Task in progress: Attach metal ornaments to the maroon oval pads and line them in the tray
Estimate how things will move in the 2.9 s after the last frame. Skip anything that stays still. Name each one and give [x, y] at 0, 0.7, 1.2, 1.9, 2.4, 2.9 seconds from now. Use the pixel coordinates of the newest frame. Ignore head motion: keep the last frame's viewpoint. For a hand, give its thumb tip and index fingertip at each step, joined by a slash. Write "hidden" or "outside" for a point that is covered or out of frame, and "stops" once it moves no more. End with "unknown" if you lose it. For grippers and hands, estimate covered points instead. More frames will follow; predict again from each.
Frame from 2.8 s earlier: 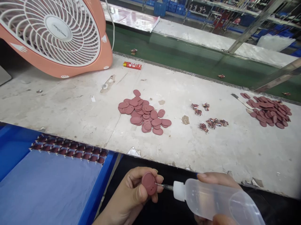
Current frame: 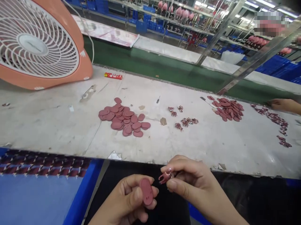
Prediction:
small metal ornament: [166, 176] [152, 193] [150, 192] [149, 204] stops
right hand: [166, 184]/[164, 174] [155, 202]/[147, 197] [153, 201]/[144, 196] [154, 208]/[147, 205] unknown

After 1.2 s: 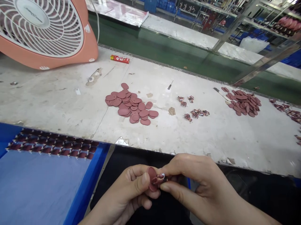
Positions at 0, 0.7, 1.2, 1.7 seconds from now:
small metal ornament: [160, 179] [160, 190] stops
left hand: [153, 172]/[158, 179] [156, 180]/[159, 186] [156, 180]/[158, 180] [155, 178]/[158, 182]
right hand: [163, 187]/[155, 182] [164, 194]/[157, 190] unknown

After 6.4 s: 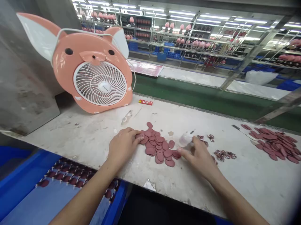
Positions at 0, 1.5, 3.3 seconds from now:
clear plastic glue bottle: [186, 139] [270, 224] hidden
maroon oval pad: [140, 136] [173, 203] [174, 210]
left hand: [142, 136]/[142, 136] [171, 201]/[173, 192] [174, 210]/[173, 199]
right hand: [179, 147]/[185, 136] outside/[239, 197] unknown

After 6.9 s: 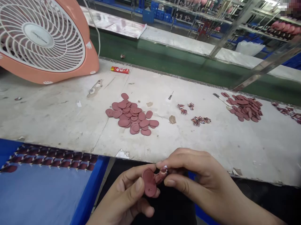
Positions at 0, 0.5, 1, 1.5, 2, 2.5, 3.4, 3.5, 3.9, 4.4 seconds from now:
maroon oval pad: [149, 182] [149, 184] [150, 183] [150, 185] [151, 187] [152, 188] [139, 192] [140, 190] [137, 191] [140, 183]
small metal ornament: [161, 174] [155, 181] [155, 183] [154, 190] [157, 198] [160, 206] [142, 191] [143, 189] [141, 190] [142, 182]
left hand: [148, 177]/[156, 167] [149, 178]/[157, 176] stops
right hand: [163, 179]/[155, 171] [161, 185]/[154, 186] [161, 186]/[154, 190] [161, 192]/[155, 193] unknown

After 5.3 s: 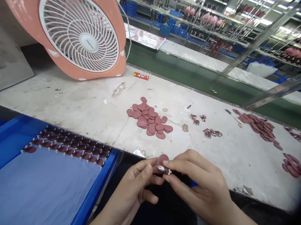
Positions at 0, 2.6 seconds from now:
left hand: [154, 166]/[160, 163] [34, 137]/[27, 129]
right hand: [169, 172]/[163, 166] [201, 128]/[216, 118]

